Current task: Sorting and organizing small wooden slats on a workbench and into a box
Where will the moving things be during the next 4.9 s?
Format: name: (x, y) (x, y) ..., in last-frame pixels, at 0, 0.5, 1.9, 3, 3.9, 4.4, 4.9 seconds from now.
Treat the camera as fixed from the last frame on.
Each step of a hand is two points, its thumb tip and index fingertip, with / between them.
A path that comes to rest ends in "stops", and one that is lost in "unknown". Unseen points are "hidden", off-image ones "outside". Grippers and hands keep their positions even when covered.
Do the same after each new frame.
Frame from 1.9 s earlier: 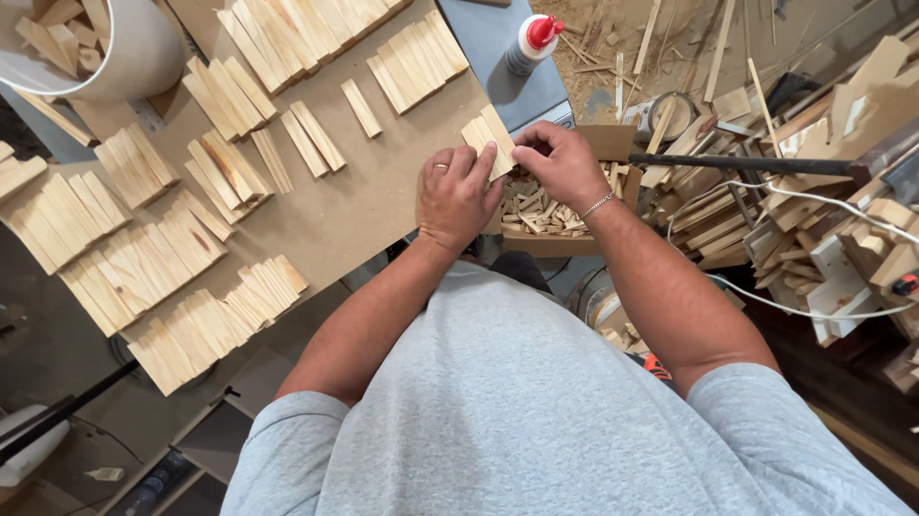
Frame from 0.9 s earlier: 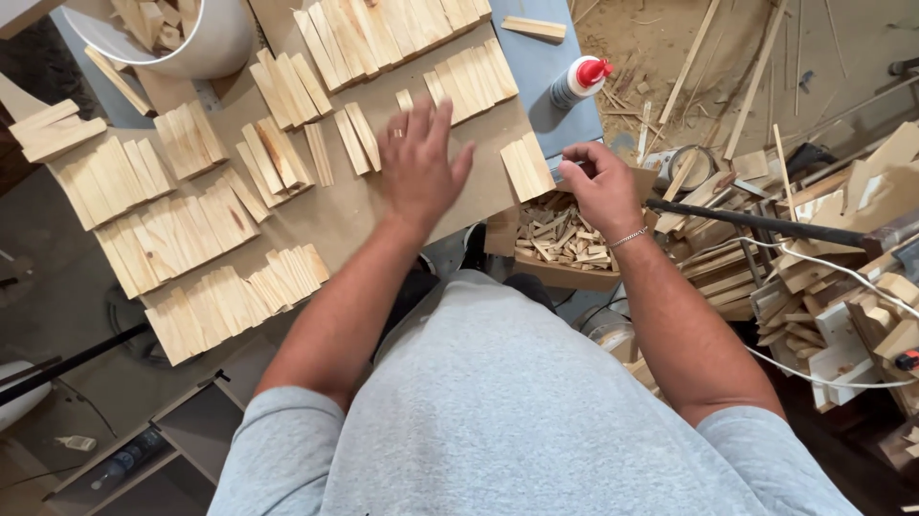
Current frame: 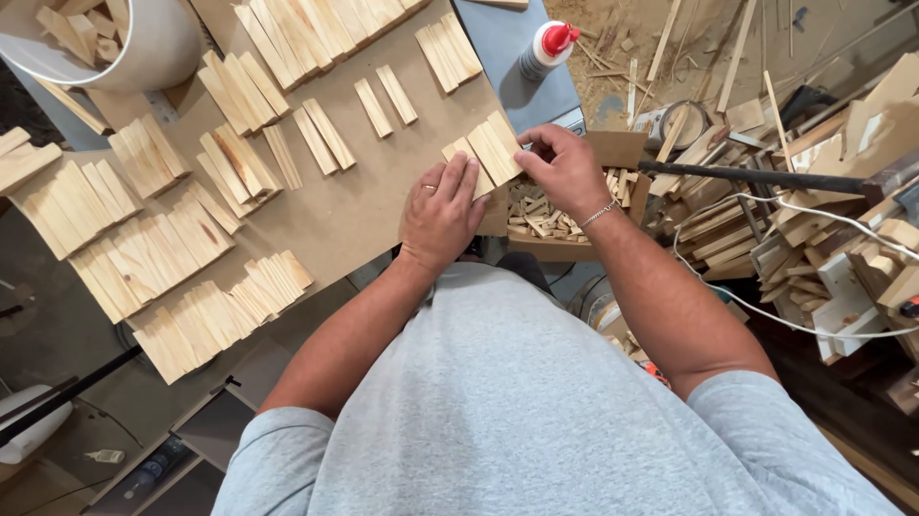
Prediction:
narrow pair of wooden slats: (373, 107) (373, 107) (373, 107) (393, 133) (399, 174) (400, 179) (373, 108)
narrow pair of wooden slats: (396, 93) (396, 93) (396, 93) (414, 120) (412, 169) (414, 174) (387, 101)
narrow pair of wooden slats: (462, 44) (462, 44) (462, 44) (452, 89) (460, 172) stops
three wooden slats: (444, 56) (444, 56) (444, 56) (431, 90) (436, 69) (436, 69) (421, 68)
left hand: (487, 195)/(476, 163) (493, 191)/(481, 162) (430, 169)/(395, 138) (435, 155)/(420, 130) (479, 200)/(464, 182) (432, 206)/(418, 188) (409, 129)/(397, 115)
right hand: (517, 154)/(519, 139) (520, 155)/(521, 143) (579, 120)/(570, 117) (451, 132)/(445, 109) (522, 139)/(526, 127) (468, 121)/(468, 99) (428, 102)/(427, 97)

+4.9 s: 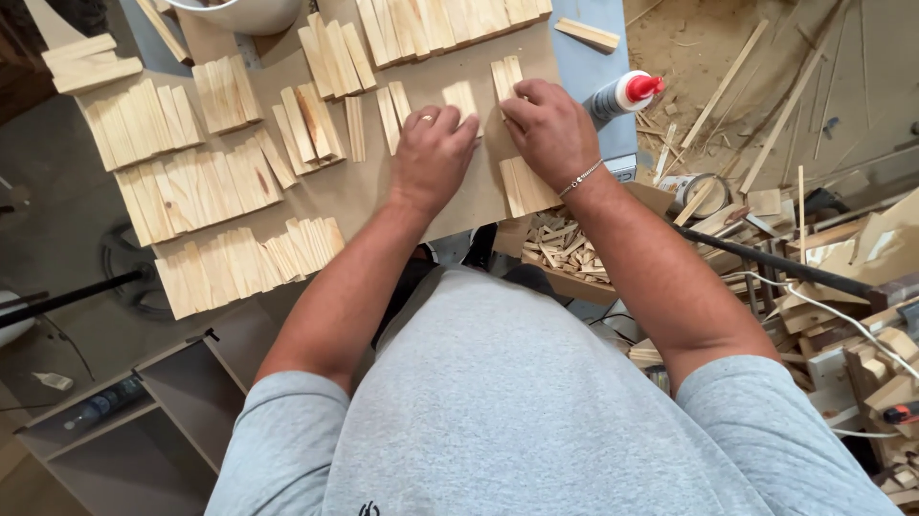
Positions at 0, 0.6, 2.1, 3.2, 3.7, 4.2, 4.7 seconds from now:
narrow pair of wooden slats: (454, 107) (470, 89) (469, 98) stops
narrow pair of wooden slats: (468, 105) (484, 89) stops
thin wooden slat piece: hidden hidden hidden (477, 201) (493, 193) (494, 190) (489, 185)
left hand: (481, 136)/(474, 120) (492, 128)/(484, 107) (460, 242)/(450, 247) (470, 226)/(482, 201) (507, 227)/(502, 209) (499, 221)/(475, 217) (506, 212)/(481, 204)
right hand: (505, 115)/(506, 111) (518, 127)/(511, 101) (563, 176)/(563, 166) (598, 213)/(596, 205) (595, 204)/(595, 198) (598, 207)/(598, 201) (592, 210)/(590, 204)

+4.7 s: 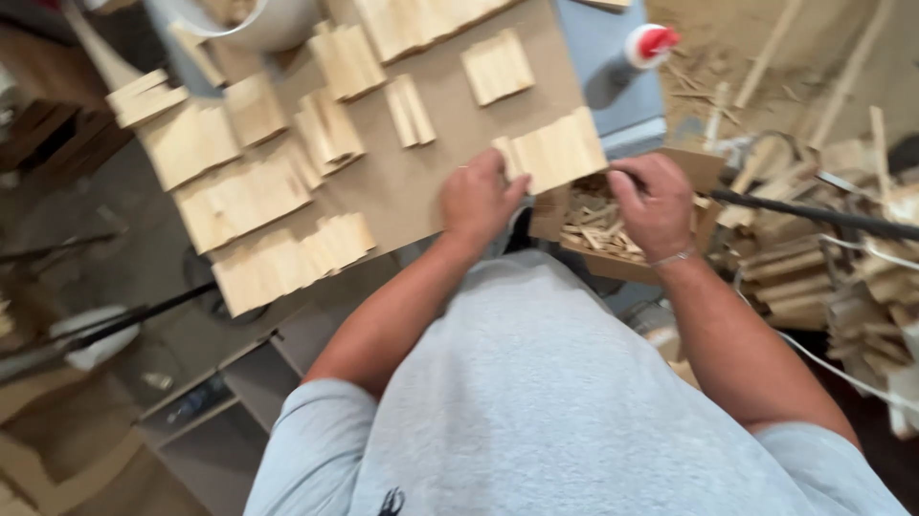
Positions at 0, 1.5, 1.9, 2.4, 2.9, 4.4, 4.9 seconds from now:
thin wooden slat piece: (507, 159) (508, 169) (514, 164) (515, 165) (504, 197) stops
left hand: (526, 184)/(500, 179) (524, 202)/(518, 184) (530, 198)/(522, 184) (532, 199)/(530, 175) (536, 210)/(524, 170) (460, 360)/(455, 352) (489, 423)/(488, 414)
right hand: (614, 171)/(612, 166) (594, 161)/(601, 143) (593, 164)/(595, 148) (592, 165)/(594, 152) (614, 212)/(627, 187) (573, 395)/(573, 377) (589, 420)/(593, 415)

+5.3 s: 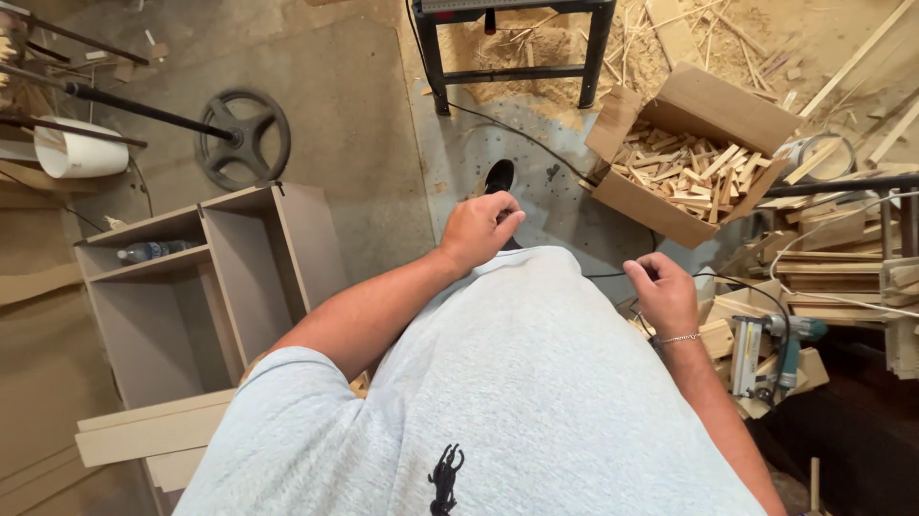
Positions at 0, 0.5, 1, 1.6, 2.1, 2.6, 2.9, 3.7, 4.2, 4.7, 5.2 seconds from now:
small bunch of wooden slats: hidden hidden hidden hidden hidden hidden hidden (674, 110) (694, 79) (685, 82) (708, 83)
left hand: (519, 217)/(516, 213) (534, 217)/(519, 225) (562, 178)/(537, 188) (604, 137)/(586, 143) (667, 129)/(653, 131) (683, 37)/(678, 47) (685, 39)/(680, 47) (687, 105)/(688, 100) (702, 85)/(692, 96) (685, 89)/(681, 95) (724, 80)/(708, 95)
right hand: (628, 265)/(633, 267) (639, 282)/(639, 278) (658, 263)/(656, 265) (672, 178)/(671, 181) (656, 159)/(656, 162) (625, 122)/(630, 129) (619, 128)/(626, 129) (673, 121)/(680, 116) (642, 132)/(640, 132) (635, 133)/(639, 139) (695, 93)/(699, 92)

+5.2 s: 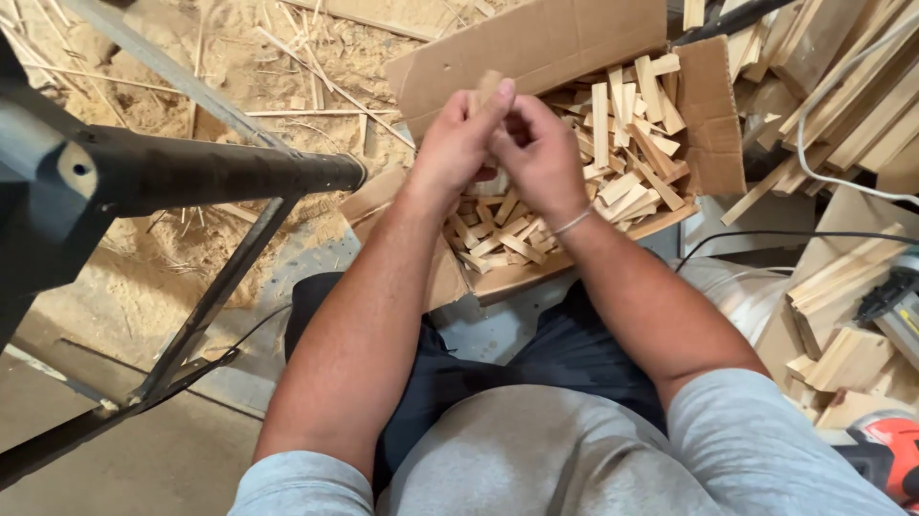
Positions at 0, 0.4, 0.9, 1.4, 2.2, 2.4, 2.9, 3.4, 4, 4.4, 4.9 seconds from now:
small bunch of wooden slats: (485, 103) (451, 119) (448, 130) (439, 129) (509, 146) (489, 133) (495, 127) (495, 131) (496, 137) (499, 142) (487, 138)
large handful of wooden slats: hidden hidden hidden hidden hidden hidden (626, 121) (619, 113) (609, 121) (603, 121) (596, 123)
left hand: (512, 86)/(504, 108) (454, 87)/(449, 83) (454, 99)/(450, 97) (441, 96)/(438, 97) (544, 139)/(527, 127) (509, 127)/(503, 115) (515, 128)/(508, 124) (522, 132)/(499, 129) (528, 139)/(504, 132) (524, 143)/(500, 134) (518, 149)/(496, 136)
right hand: (480, 125)/(485, 112) (487, 234)/(472, 192) (499, 255)/(478, 214) (488, 256)/(484, 224) (589, 66)/(527, 59) (563, 107)/(531, 87) (559, 160)/(630, 84) (577, 156)/(607, 110) (567, 164)/(600, 120) (570, 165)/(596, 120) (590, 163)/(608, 109)

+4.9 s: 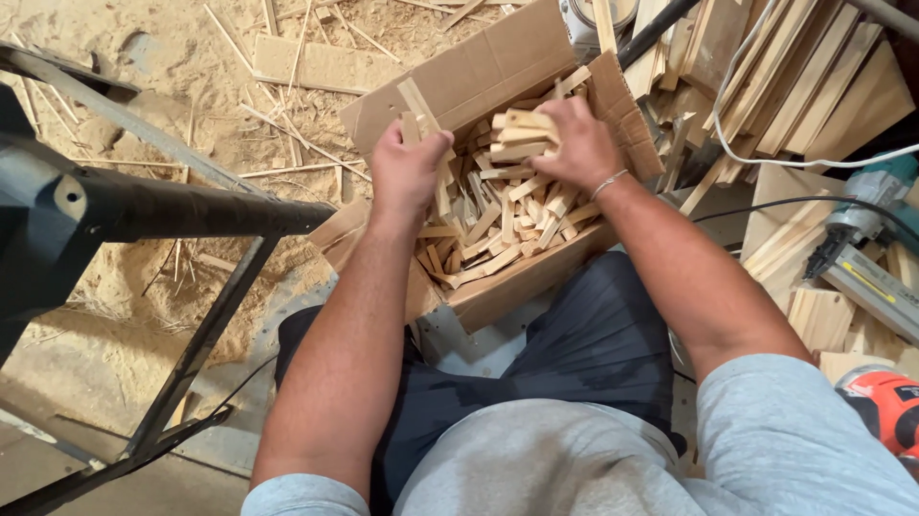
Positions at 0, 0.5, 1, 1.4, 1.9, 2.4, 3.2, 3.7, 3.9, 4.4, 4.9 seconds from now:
small bunch of wooden slats: (427, 136) (451, 144) (479, 153) (503, 161) hidden hidden hidden hidden hidden hidden hidden
large handful of wooden slats: (534, 129) (567, 100) (573, 109) (650, 59) hidden hidden hidden hidden hidden hidden hidden
left hand: (453, 142)/(434, 134) (516, 170)/(502, 162) (498, 151)/(499, 146) (528, 210)/(526, 188) unknown
right hand: (534, 163)/(540, 114) (547, 138)/(588, 95) (556, 146)/(604, 91) (620, 136)/outside unknown

